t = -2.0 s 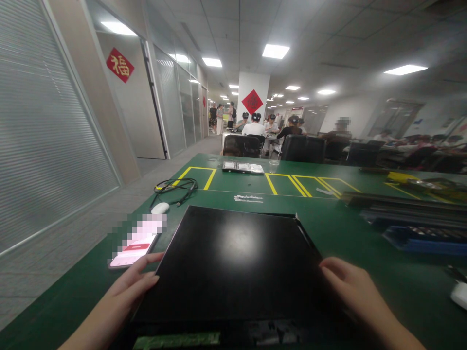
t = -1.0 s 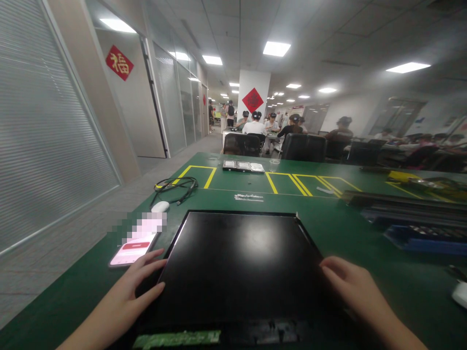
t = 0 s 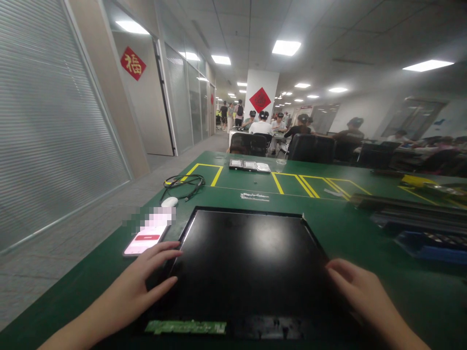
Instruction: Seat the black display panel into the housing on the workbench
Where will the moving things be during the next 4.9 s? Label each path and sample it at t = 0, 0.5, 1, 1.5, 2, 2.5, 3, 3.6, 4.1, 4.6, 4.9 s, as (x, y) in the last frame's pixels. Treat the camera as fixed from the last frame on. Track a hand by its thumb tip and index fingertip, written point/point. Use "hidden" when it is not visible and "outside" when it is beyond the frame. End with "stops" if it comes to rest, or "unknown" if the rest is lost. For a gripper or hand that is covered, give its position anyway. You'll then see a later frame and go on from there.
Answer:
left hand: (173, 276)/(183, 255) (166, 307)/(189, 280) (164, 304)/(189, 289) (178, 282)/(189, 257) (174, 270)/(182, 256) (164, 269)/(179, 260) (162, 270)/(178, 260) (165, 269)/(179, 248) (165, 266)/(182, 248) (170, 258)/(172, 243) (177, 259)/(173, 239)

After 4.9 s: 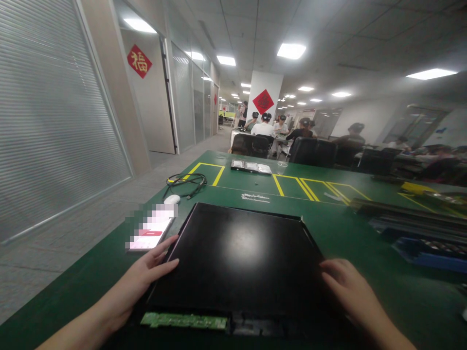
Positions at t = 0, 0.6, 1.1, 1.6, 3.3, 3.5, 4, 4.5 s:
black display panel: (244, 255) (242, 255) (242, 254) (242, 250) hidden (373, 266) (356, 255) (353, 253)
left hand: (181, 255)/(176, 236) (181, 256)/(180, 237) (178, 256)/(181, 237) (170, 254)/(175, 232) (173, 323)/(199, 273) (167, 346)/(199, 282) (168, 341)/(199, 285) (166, 336)/(196, 284)
right hand: (325, 271)/(319, 269) (326, 271)/(318, 266) (326, 272)/(318, 265) (327, 262)/(324, 256) unknown

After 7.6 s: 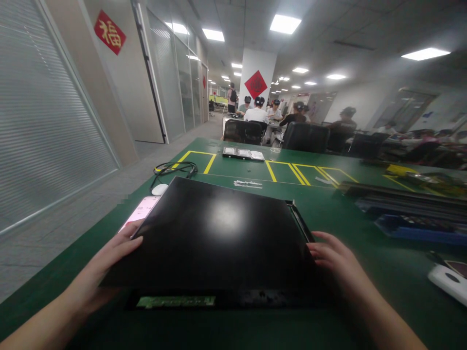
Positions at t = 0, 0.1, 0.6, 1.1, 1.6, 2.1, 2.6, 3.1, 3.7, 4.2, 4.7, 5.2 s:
black display panel: (223, 234) (223, 235) (231, 236) stops
right hand: (313, 243)/(311, 234) (314, 242)/(313, 233) (318, 242)/(315, 235) (317, 242)/(315, 237) (317, 242)/(313, 238) (317, 243)/(313, 239) (315, 245)/(310, 242) (314, 246)/(310, 244) (315, 246)/(311, 245) stops

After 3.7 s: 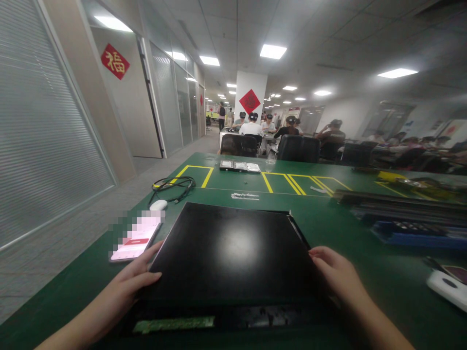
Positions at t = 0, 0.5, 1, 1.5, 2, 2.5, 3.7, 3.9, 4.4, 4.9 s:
left hand: (164, 266)/(161, 241) (165, 267)/(163, 241) (165, 265)/(162, 241) (169, 266)/(161, 245) (167, 267)/(164, 242) (169, 264)/(164, 241) (170, 269)/(164, 244) stops

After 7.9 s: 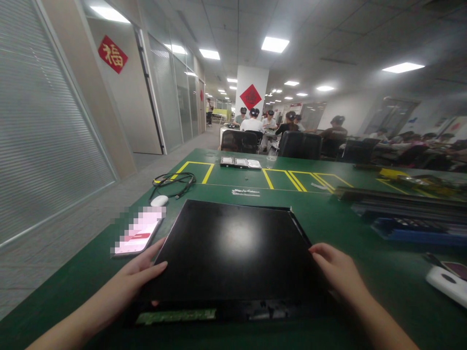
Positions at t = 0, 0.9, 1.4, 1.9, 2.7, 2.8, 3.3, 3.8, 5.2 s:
left hand: (174, 263)/(170, 236) (173, 259)/(170, 236) (168, 255)/(170, 235) (167, 256)/(170, 241) (166, 259)/(172, 246) (166, 258)/(172, 246) (167, 260)/(173, 243) (165, 287)/(182, 263) (158, 298)/(183, 268)

